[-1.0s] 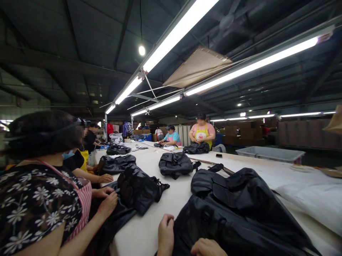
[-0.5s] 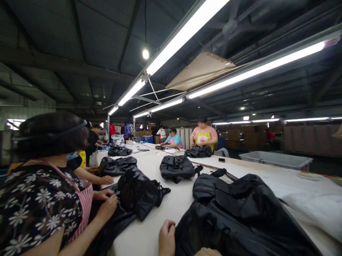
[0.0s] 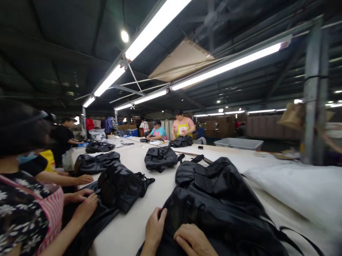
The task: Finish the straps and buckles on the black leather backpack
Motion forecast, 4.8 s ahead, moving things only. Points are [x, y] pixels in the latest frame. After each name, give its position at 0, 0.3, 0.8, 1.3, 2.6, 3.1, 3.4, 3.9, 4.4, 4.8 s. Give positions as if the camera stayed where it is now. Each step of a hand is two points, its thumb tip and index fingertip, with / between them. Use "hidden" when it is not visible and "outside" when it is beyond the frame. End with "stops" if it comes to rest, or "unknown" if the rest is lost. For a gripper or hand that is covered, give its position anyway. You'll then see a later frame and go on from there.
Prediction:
black leather backpack: [208, 229] [208, 229] [208, 229] [191, 230] outside outside outside outside outside outside
left hand: [165, 210]/[166, 216] [168, 206]/[168, 213] [167, 201]/[168, 209] [161, 196]/[162, 205] [166, 200]/[163, 194] outside outside [222, 246]/[222, 238] [238, 251]/[222, 239] outside/[225, 245]
right hand: [178, 240]/[177, 245] [182, 237]/[178, 239] [183, 231]/[178, 233] [219, 199]/[220, 192] outside/[229, 231] outside outside outside/[243, 248] [247, 255]/[238, 249] [245, 253]/[236, 246]

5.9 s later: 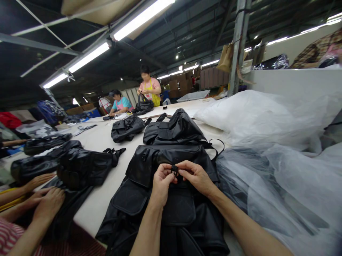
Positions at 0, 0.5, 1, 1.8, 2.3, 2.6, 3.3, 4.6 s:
black leather backpack: [166, 203] [166, 201] [165, 212] [167, 219] [165, 203] [164, 201] [165, 198] [167, 202]
left hand: [175, 174]/[172, 169] [175, 171]/[172, 169] [170, 175]/[172, 173] [170, 239]/[183, 235] [172, 206]/[173, 206] [178, 208]/[178, 217] [173, 181]/[173, 180] [173, 175]/[174, 178]

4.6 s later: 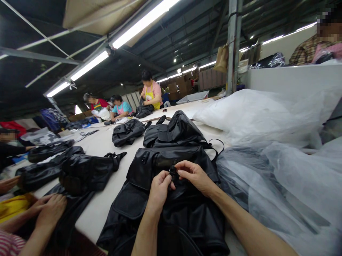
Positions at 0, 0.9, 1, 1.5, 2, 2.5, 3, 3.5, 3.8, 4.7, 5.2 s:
black leather backpack: [167, 205] [164, 190] [164, 186] [166, 203] [165, 201] [165, 201] [165, 202] [167, 201] stops
left hand: [172, 177]/[174, 180] [170, 177]/[173, 182] [171, 177]/[173, 182] [171, 174]/[172, 168] [172, 174]/[172, 172] [174, 178]/[174, 178] [168, 177]/[167, 178] [167, 179]/[166, 182] [163, 180]/[162, 183] [159, 194]/[157, 197] [159, 203]/[157, 206]
right hand: [177, 172]/[175, 169] [174, 173]/[174, 173] [174, 174]/[174, 174] [175, 169]/[177, 171] [175, 170]/[178, 171] [175, 171]/[178, 172] [171, 169]/[175, 171] [171, 171]/[175, 173] [169, 173]/[175, 174] [164, 177]/[171, 177] [165, 180]/[171, 179]

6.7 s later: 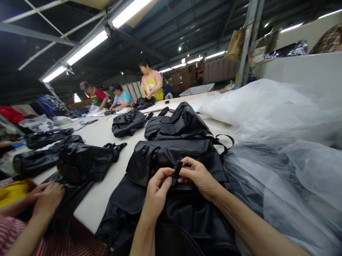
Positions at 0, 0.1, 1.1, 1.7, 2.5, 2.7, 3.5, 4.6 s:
black leather backpack: [168, 203] [169, 202] [172, 196] [170, 199] [172, 195] [171, 194] [172, 203] [171, 200]
left hand: [172, 177]/[176, 172] [174, 178]/[178, 168] [164, 182]/[164, 185] [170, 172]/[169, 177] [171, 189]/[169, 188] [170, 187]/[168, 187] [174, 178]/[175, 174] [174, 191]/[174, 194]

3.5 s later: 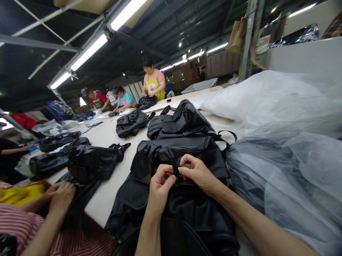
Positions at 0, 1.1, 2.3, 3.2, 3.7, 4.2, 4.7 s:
black leather backpack: [174, 199] [172, 196] [169, 188] [167, 187] [167, 187] [167, 187] [169, 191]
left hand: [175, 175]/[176, 172] [175, 187]/[175, 190] [183, 160]/[185, 167] [179, 163]/[186, 163] [180, 166]/[184, 167] [180, 163]/[181, 172] [174, 159]/[179, 173]
right hand: [178, 170]/[182, 167] [173, 172]/[181, 171] [178, 155]/[181, 158] [181, 161]/[181, 156] [179, 159]/[182, 160] [180, 159]/[182, 156] [184, 154]/[181, 153]

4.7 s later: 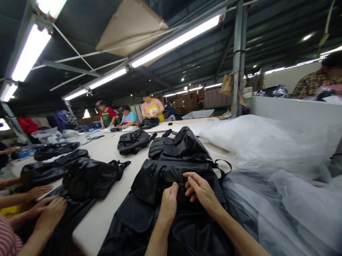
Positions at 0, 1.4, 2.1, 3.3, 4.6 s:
black leather backpack: [171, 215] [176, 229] [166, 213] [175, 203] [175, 194]
left hand: [178, 182]/[180, 197] [134, 202]/[139, 200] [121, 230]/[132, 215] [150, 182]/[153, 183] [148, 177]/[145, 187]
right hand: [187, 178]/[183, 177] [183, 184]/[180, 183] [163, 222]/[161, 225] [159, 170]/[159, 165] [161, 166]/[163, 165]

